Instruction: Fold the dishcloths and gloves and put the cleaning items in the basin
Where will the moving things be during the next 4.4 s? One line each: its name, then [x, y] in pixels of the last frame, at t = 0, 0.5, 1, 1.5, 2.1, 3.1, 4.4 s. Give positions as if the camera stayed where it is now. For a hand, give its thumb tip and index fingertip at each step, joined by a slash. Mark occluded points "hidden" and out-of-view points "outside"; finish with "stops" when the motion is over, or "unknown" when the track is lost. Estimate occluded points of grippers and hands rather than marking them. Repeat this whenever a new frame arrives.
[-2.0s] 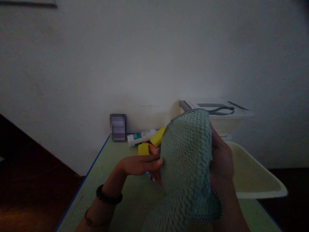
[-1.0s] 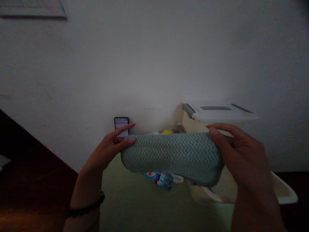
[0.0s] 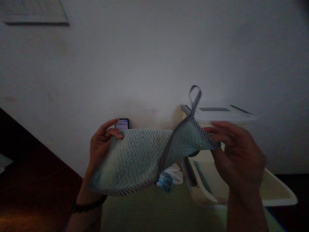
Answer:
green dishcloth with checkered trim: [152, 155] [169, 154] [152, 183] [174, 172] [169, 174] [172, 171] [160, 186]
left hand: [123, 135]/[118, 121] [126, 132]/[128, 131] [161, 157]/[157, 155] [158, 163]/[156, 149] [155, 162]/[155, 159] [153, 165]/[149, 166] [152, 162]/[156, 159]
right hand: [212, 142]/[219, 124] [213, 144]/[215, 147] [168, 170]/[166, 154] [192, 145]/[194, 151] [187, 166]/[182, 152] [190, 157]/[196, 158] [184, 165]/[194, 171]

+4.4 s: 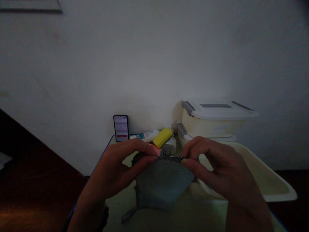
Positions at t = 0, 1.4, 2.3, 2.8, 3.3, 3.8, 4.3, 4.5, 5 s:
green dishcloth with checkered trim: [160, 182] [168, 193] [141, 169] [163, 154] [165, 159] [160, 173] [155, 160] [156, 163] [159, 175]
left hand: [151, 158]/[156, 155] [157, 167]/[158, 163] [108, 119]/[109, 123] [124, 123]/[126, 123] [141, 147]/[143, 144] [152, 154]/[150, 153] [132, 138]/[129, 135] [132, 141]/[133, 136] [150, 151]/[153, 147]
right hand: [184, 160]/[196, 167] [161, 169]/[162, 164] [170, 177]/[168, 177] [203, 133]/[195, 129] [176, 155]/[176, 139] [158, 170]/[160, 156] [176, 161]/[173, 154] [176, 162]/[177, 156] [174, 170]/[171, 156]

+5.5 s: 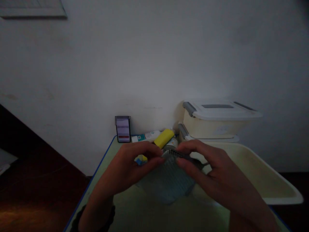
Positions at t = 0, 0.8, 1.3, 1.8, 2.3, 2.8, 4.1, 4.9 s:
green dishcloth with checkered trim: [167, 179] [177, 179] [199, 176] [191, 175] [184, 160] [188, 153] [167, 155] [150, 164]
left hand: [162, 160]/[162, 158] [161, 164]/[164, 163] [161, 161]/[167, 152] [167, 165]/[168, 164] [154, 155]/[157, 155] [140, 150]/[141, 151] [134, 125]/[134, 129] [134, 135]/[135, 138]
right hand: [178, 162]/[175, 153] [196, 149]/[195, 147] [216, 139]/[215, 138] [211, 141]/[211, 140] [226, 128]/[227, 128] [231, 124]/[233, 124] [201, 137]/[203, 128] [187, 169]/[188, 164]

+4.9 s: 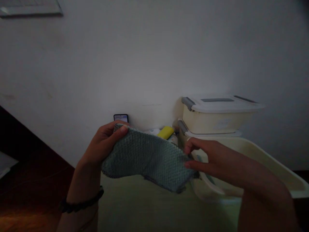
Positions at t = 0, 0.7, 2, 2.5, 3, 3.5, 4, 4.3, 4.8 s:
green dishcloth with checkered trim: [147, 157] [177, 153] [154, 144] [160, 161] [155, 162] [150, 158] [167, 148] [163, 143] [162, 142]
left hand: [129, 128]/[131, 131] [151, 168]/[142, 111] unknown
right hand: [186, 162]/[188, 158] [179, 130]/[177, 136] [181, 145]/[168, 156] [183, 131]/[182, 127] [188, 129]/[199, 130] [193, 121]/[176, 140] [187, 120]/[186, 130] [187, 122]/[184, 128] [183, 122]/[181, 126]

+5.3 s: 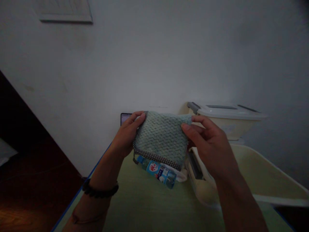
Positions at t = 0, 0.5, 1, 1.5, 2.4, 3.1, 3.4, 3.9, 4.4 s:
green dishcloth with checkered trim: [162, 139] [162, 133] [159, 137] [159, 137] [167, 155] [163, 172] [165, 175] [165, 172] [162, 172]
left hand: [147, 115]/[148, 116] [142, 117]/[138, 123] [142, 117]/[142, 119] [142, 115]/[143, 119] [150, 146]/[155, 141] [163, 151]/[164, 152] [161, 146]/[162, 147] [158, 153]/[159, 141] [161, 152]/[163, 150]
right hand: [183, 126]/[184, 125] [183, 126]/[181, 131] [182, 126]/[179, 129] [181, 126]/[180, 129] [178, 141]/[182, 133] [165, 156]/[168, 151] [166, 154]/[166, 153] [169, 161]/[165, 157] [166, 160]/[162, 154]

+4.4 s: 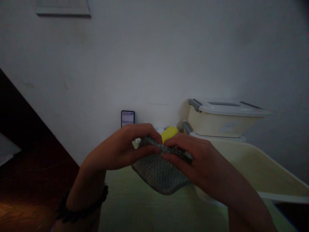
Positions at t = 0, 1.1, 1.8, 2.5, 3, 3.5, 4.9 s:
green dishcloth with checkered trim: [161, 169] [165, 169] [166, 170] [168, 170] [166, 178] [167, 171] [170, 170]
left hand: [159, 150]/[162, 147] [160, 153]/[163, 148] [159, 152]/[163, 150] [153, 151]/[159, 147] [160, 148]/[163, 142] [165, 148]/[167, 138] [167, 151]/[169, 148]
right hand: [164, 157]/[161, 152] [171, 157]/[168, 150] [172, 156]/[168, 151] [177, 158]/[176, 153] [174, 156]/[183, 146] [177, 150]/[181, 144] [175, 149]/[178, 149]

